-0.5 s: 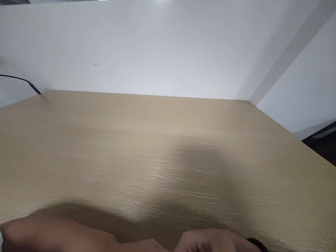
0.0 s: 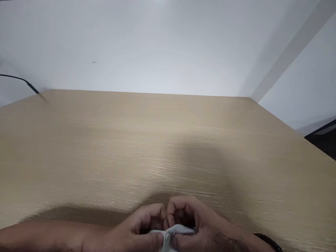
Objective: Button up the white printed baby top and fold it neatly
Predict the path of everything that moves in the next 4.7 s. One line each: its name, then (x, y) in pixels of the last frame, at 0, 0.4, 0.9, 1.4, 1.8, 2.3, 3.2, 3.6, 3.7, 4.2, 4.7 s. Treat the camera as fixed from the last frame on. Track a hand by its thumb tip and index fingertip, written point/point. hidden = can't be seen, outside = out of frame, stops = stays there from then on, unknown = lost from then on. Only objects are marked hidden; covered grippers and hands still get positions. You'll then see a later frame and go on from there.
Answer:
white printed baby top: (169, 239) (180, 240) (181, 230) (155, 239) (173, 241) (181, 239) (181, 239) (169, 241) (167, 244) (175, 242) (171, 244)
left hand: (167, 242)/(168, 234) outside/(167, 245) (172, 243)/(163, 238) (162, 207)/(154, 213) (172, 227)/(168, 228) (173, 249)/(171, 233) (170, 245)/(157, 233) (168, 224)/(164, 223) (164, 225)/(166, 233) (173, 236)/(167, 218) (173, 229)/(161, 222)
right hand: (172, 248)/(174, 229) outside/(175, 251) outside/(172, 247) outside (180, 234)/(175, 224) (169, 221)/(173, 215) (183, 219)/(181, 214) (180, 250)/(176, 223) outside/(176, 227) (169, 223)/(174, 219) (170, 223)/(168, 226)

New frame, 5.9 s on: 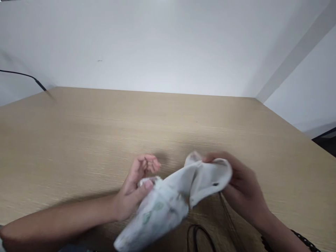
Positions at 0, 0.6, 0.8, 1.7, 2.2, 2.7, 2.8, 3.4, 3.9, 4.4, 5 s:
white printed baby top: (172, 199) (183, 190) (186, 182) (188, 196) (167, 168) (166, 165) stops
left hand: (150, 179)/(155, 162) (165, 189)/(168, 162) (161, 177)/(165, 159) (91, 129)/(94, 136) (144, 155)/(147, 138) (157, 157)/(155, 150) (163, 146)/(160, 149) (169, 142)/(170, 144) (170, 142)/(169, 144) (168, 142)/(167, 144) (164, 151)/(167, 145)
right hand: (204, 176)/(201, 173) (195, 175)/(192, 172) (210, 159)/(210, 161) (296, 144)/(279, 165) (208, 149)/(210, 147) (189, 150)/(193, 153) (188, 149)/(191, 153) (172, 144)/(173, 145) (171, 144)/(170, 144) (172, 144)/(172, 147) (174, 146)/(169, 145)

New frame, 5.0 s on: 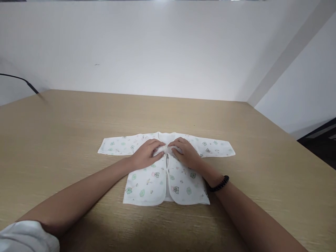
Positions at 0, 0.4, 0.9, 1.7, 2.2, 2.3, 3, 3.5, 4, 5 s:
left hand: (164, 154)/(167, 148) (164, 153)/(165, 150) (166, 158)/(165, 160) (167, 158)/(164, 162) (165, 156)/(163, 158) (165, 156)/(165, 155) (166, 172)/(164, 171) (168, 173)/(166, 175) (168, 172)/(162, 174) (168, 162)/(165, 156)
right hand: (174, 149)/(169, 148) (170, 158)/(171, 159) (173, 158)/(171, 158) (169, 159)/(170, 161) (171, 157)/(170, 158) (171, 157)/(170, 157) (175, 173)/(177, 177) (175, 173)/(174, 179) (172, 174)/(173, 178) (174, 168)/(174, 169)

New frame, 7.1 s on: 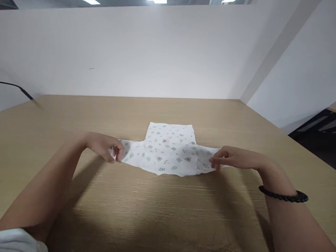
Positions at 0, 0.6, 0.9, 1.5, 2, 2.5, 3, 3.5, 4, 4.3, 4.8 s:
left hand: (114, 160)/(119, 160) (118, 153)/(115, 152) (112, 143)/(115, 143) (123, 130)/(127, 126) (146, 149)/(158, 131) (145, 161)/(154, 143) (147, 161)/(154, 144) (160, 172)/(166, 151) (150, 168)/(154, 169) (149, 156)/(147, 160) (144, 162)/(152, 155)

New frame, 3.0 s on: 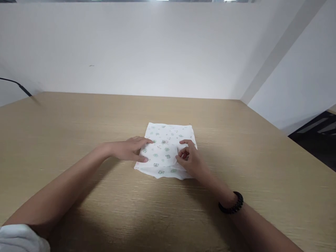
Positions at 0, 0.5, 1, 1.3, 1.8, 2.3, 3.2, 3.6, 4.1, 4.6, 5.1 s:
white printed baby top: (169, 151) (170, 150) (170, 148) (170, 147) (172, 148) (171, 154) (169, 144) (170, 141) (171, 144) (170, 150) (170, 154)
left hand: (148, 160)/(155, 143) (160, 172)/(166, 150) (151, 168)/(154, 168) (149, 155)/(148, 159) (145, 161)/(152, 154) (144, 161)/(154, 157) (151, 140)/(150, 141) (149, 135)/(148, 137) (158, 144)/(153, 128) (167, 173)/(166, 151) (166, 162)/(166, 146)
right hand: (178, 158)/(179, 146) (170, 172)/(170, 150) (187, 176)/(186, 172) (196, 173)/(185, 167) (196, 159)/(193, 157) (198, 166)/(187, 158) (193, 140)/(194, 136) (197, 139)/(195, 139) (191, 142)/(192, 134) (183, 157)/(183, 145) (177, 164)/(176, 150)

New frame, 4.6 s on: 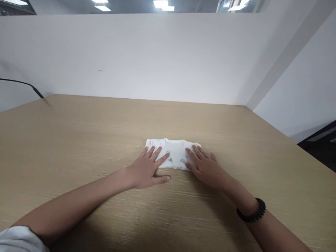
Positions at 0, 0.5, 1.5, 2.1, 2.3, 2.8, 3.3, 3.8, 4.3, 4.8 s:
left hand: (171, 178)/(170, 155) (170, 167)/(170, 150) (152, 144)/(149, 146) (150, 143)/(149, 145) (156, 145)/(156, 139) (175, 190)/(176, 160) (176, 191)/(175, 158) (171, 167)/(170, 150) (153, 154)/(149, 141) (153, 150)/(149, 143)
right hand: (187, 162)/(187, 150) (181, 169)/(180, 155) (201, 152)/(201, 153) (201, 151)/(202, 147) (200, 151)/(205, 146) (198, 152)/(200, 140) (175, 172)/(174, 152) (176, 166)/(180, 151) (197, 157)/(202, 150) (183, 170)/(178, 165)

